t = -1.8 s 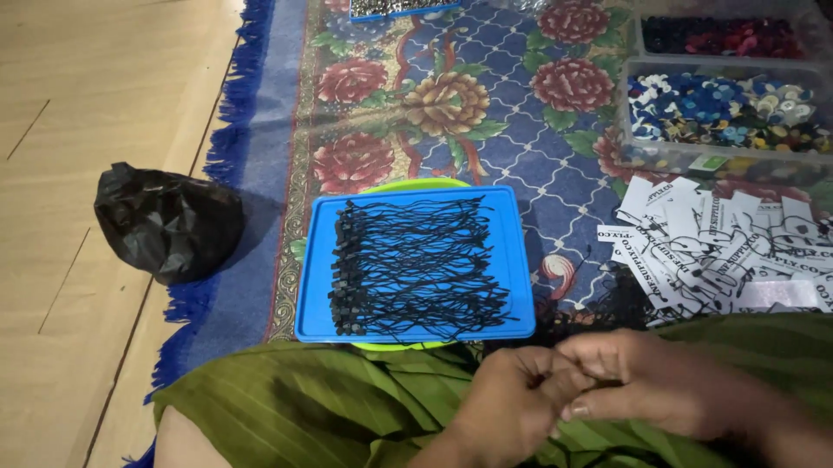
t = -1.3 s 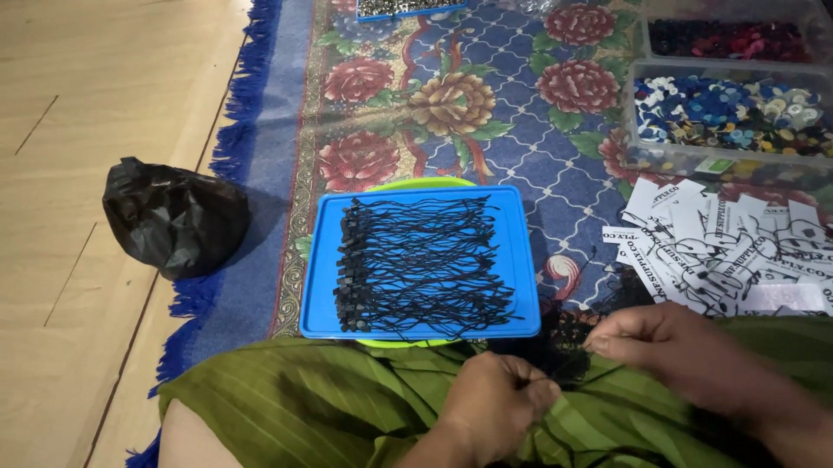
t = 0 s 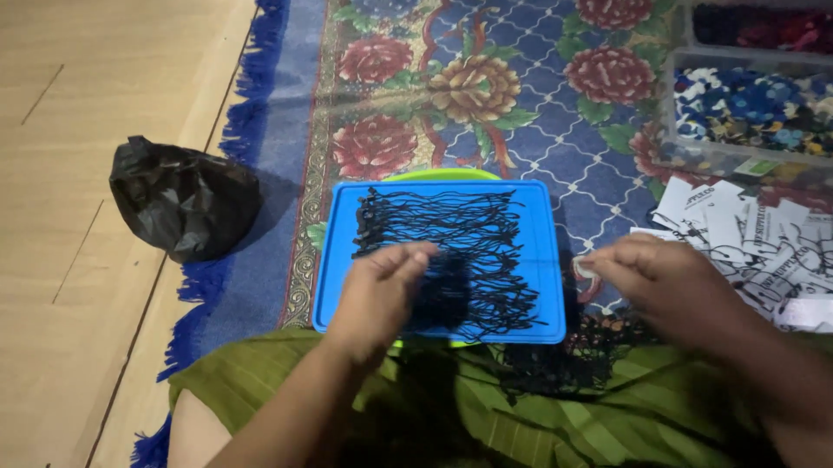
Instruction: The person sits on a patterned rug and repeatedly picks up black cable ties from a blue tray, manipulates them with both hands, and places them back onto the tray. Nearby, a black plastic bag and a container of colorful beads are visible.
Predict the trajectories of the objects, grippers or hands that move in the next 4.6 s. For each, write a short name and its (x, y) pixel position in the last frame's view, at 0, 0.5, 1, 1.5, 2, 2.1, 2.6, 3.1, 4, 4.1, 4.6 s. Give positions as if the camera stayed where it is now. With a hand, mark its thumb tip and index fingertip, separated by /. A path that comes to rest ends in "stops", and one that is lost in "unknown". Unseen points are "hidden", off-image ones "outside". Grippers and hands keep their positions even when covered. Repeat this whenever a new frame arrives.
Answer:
black tag string: (501, 257) (445, 181) (438, 180) (439, 187) (439, 187) (439, 187) hidden hidden hidden hidden hidden
black tag string: hidden hidden hidden hidden hidden hidden (596, 374) (614, 397) (603, 326) (590, 333) (507, 273)
left hand: (422, 260)/(439, 255) (366, 170)/(360, 176) (369, 168)/(368, 168) (356, 164)/(346, 172) (532, 351)/(526, 353) (560, 391)/(565, 372) (566, 399)/(570, 422) (591, 437)/(590, 439) (521, 355)/(541, 371) (514, 362)/(525, 371) (422, 263)/(419, 264)
right hand: (594, 270)/(588, 292) (520, 180)/(523, 181) (509, 175)/(497, 173) (555, 178)/(542, 161) (583, 375)/(578, 378) (586, 392)/(583, 397) (651, 372)/(646, 388) (655, 383)/(642, 393) (701, 308)/(670, 289) (690, 309)/(659, 298) (602, 295)/(610, 312)

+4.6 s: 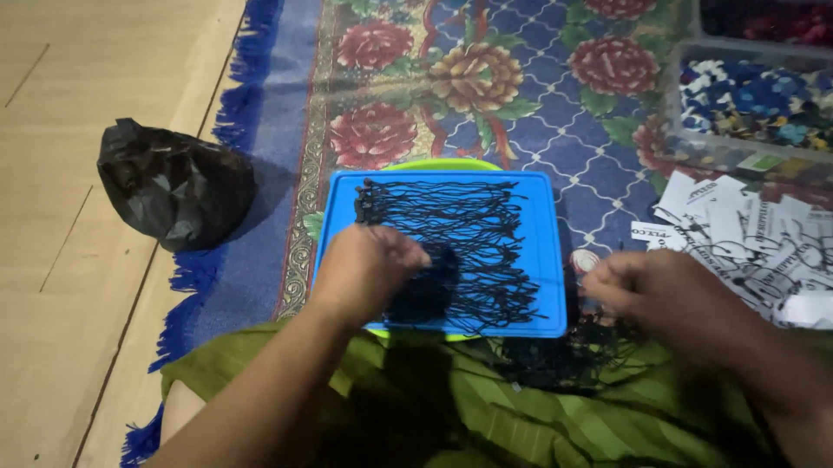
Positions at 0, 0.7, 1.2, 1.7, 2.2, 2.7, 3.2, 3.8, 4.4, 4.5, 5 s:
black tag string: (501, 273) (429, 169) (435, 169) hidden hidden hidden hidden hidden hidden hidden hidden
black tag string: hidden hidden hidden hidden (599, 399) (613, 403) (582, 375) (611, 363) (630, 367) (623, 361) (616, 350)
left hand: (417, 262)/(415, 263) (357, 172)/(366, 162) (354, 173)/(353, 174) (527, 332)/(525, 338) (562, 414)/(566, 417) (593, 405)/(611, 398) (546, 390)/(553, 390) (600, 374)/(607, 381) (642, 410)/(640, 382) (642, 391)/(622, 376) (603, 380)/(597, 387)
right hand: (594, 295)/(602, 312) (502, 176)/(496, 174) (555, 175)/(546, 167) (573, 368)/(570, 370) (634, 398)/(643, 427) (636, 433)/(622, 437) (614, 388)/(613, 398) (620, 390)/(614, 386) (642, 377)/(633, 379) (632, 367)/(628, 365) (645, 388)/(632, 343)

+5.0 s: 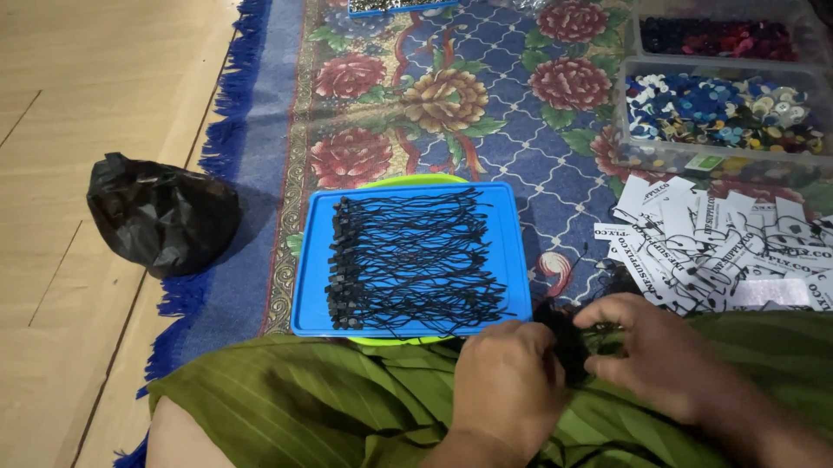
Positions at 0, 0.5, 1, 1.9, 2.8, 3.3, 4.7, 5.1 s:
black tag string: (565, 335) (528, 316) (511, 300) (403, 188) hidden hidden hidden hidden
black tag string: hidden hidden hidden hidden hidden (570, 341) (474, 271) (418, 205)
left hand: (548, 361)/(543, 368) (464, 323)/(468, 308) (418, 305)/(421, 293) (331, 191)/(334, 192) (516, 336)/(524, 312) (564, 368)/(566, 346) (387, 267)/(386, 263) (337, 205)/(339, 206)
right hand: (596, 372)/(584, 331) (598, 336)/(589, 337) (615, 320)/(603, 309) (477, 190)/(472, 187) (553, 363)/(560, 366) (579, 358)/(587, 369) (574, 292)/(562, 282) (499, 217)/(500, 217)

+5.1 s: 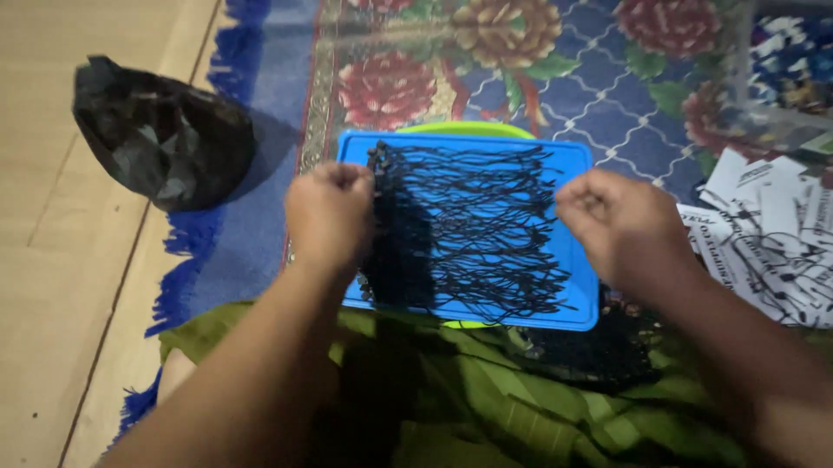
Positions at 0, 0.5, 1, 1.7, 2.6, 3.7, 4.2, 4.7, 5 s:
black tag string: (465, 190) (446, 179) hidden hidden hidden hidden hidden hidden hidden
black tag string: hidden hidden hidden (642, 392) (627, 373) (589, 316) (537, 278) (459, 186) (455, 182)
left hand: (361, 183)/(362, 183) (353, 179)/(361, 174) (476, 263)/(473, 278) (637, 418)/(633, 407) (595, 417)/(576, 418) (487, 308)/(487, 300) (425, 277)/(425, 264) (366, 183)/(365, 179) (367, 184)/(366, 178)
right hand: (569, 215)/(568, 214) (533, 193)/(529, 185) (625, 341)/(619, 315) (660, 407)/(644, 403) (678, 363)/(656, 368) (707, 348)/(687, 349) (660, 304)/(649, 293) (555, 194)/(554, 191) (549, 192)/(544, 183)

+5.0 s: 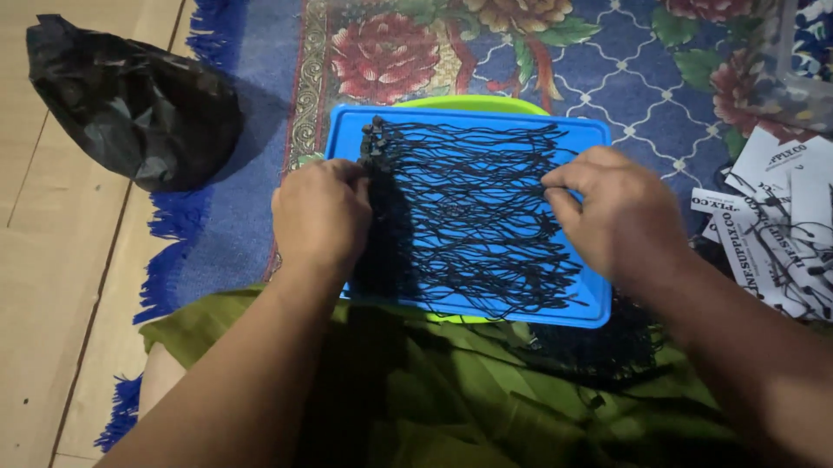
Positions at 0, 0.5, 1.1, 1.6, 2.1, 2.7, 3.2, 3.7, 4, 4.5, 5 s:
black tag string: hidden hidden hidden (685, 398) (676, 408) (690, 430) (665, 411) (668, 419) (642, 396) (574, 347) (476, 236)
left hand: (359, 183)/(358, 176) (460, 275)/(467, 258) outside/(632, 467) (647, 447)/(647, 452) outside/(651, 428) outside (649, 440)/(651, 438) (664, 441)/(673, 449) (630, 383)/(649, 390) (462, 309)/(456, 292) (363, 224)/(360, 222)
right hand: (560, 193)/(554, 183) (669, 264)/(657, 261) (679, 439)/(667, 457) (742, 409)/(725, 357) (712, 421)/(695, 400) (699, 428)/(666, 413) (679, 440)/(629, 392) (678, 455)/(622, 384) (679, 408)/(639, 403) (684, 389)/(659, 385) (595, 270)/(588, 263)

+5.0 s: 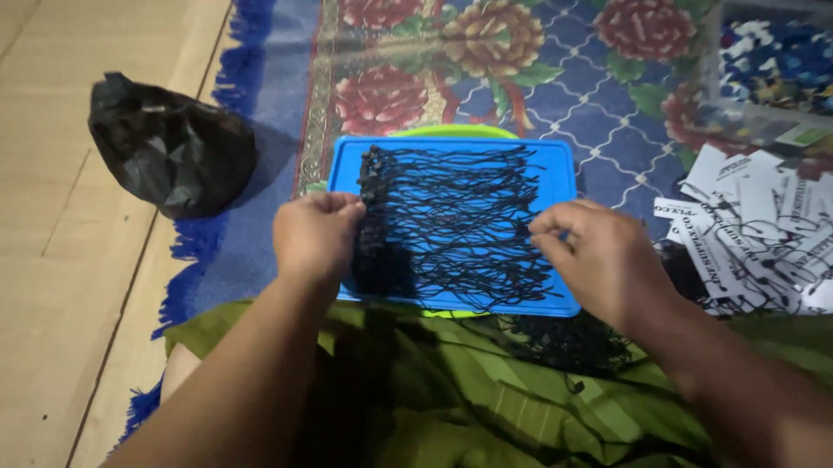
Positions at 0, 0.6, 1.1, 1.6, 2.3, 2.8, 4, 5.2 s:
black tag string: (446, 218) (437, 201) hidden hidden hidden hidden hidden hidden
black tag string: hidden hidden hidden (613, 346) (630, 347) (628, 368) (599, 373) (565, 318)
left hand: (355, 212)/(353, 213) (346, 203)/(349, 203) (521, 327)/(530, 329) (570, 396)/(572, 371) (594, 385)/(598, 389) (626, 392)/(626, 398) (585, 391)/(595, 336) (488, 329)/(496, 330)
right hand: (542, 242)/(537, 237) (523, 211)/(515, 207) (584, 362)/(575, 337) (660, 348)/(644, 355) (689, 334)/(656, 332) (636, 394)/(609, 393) (616, 390)/(604, 405) (664, 343)/(635, 329)

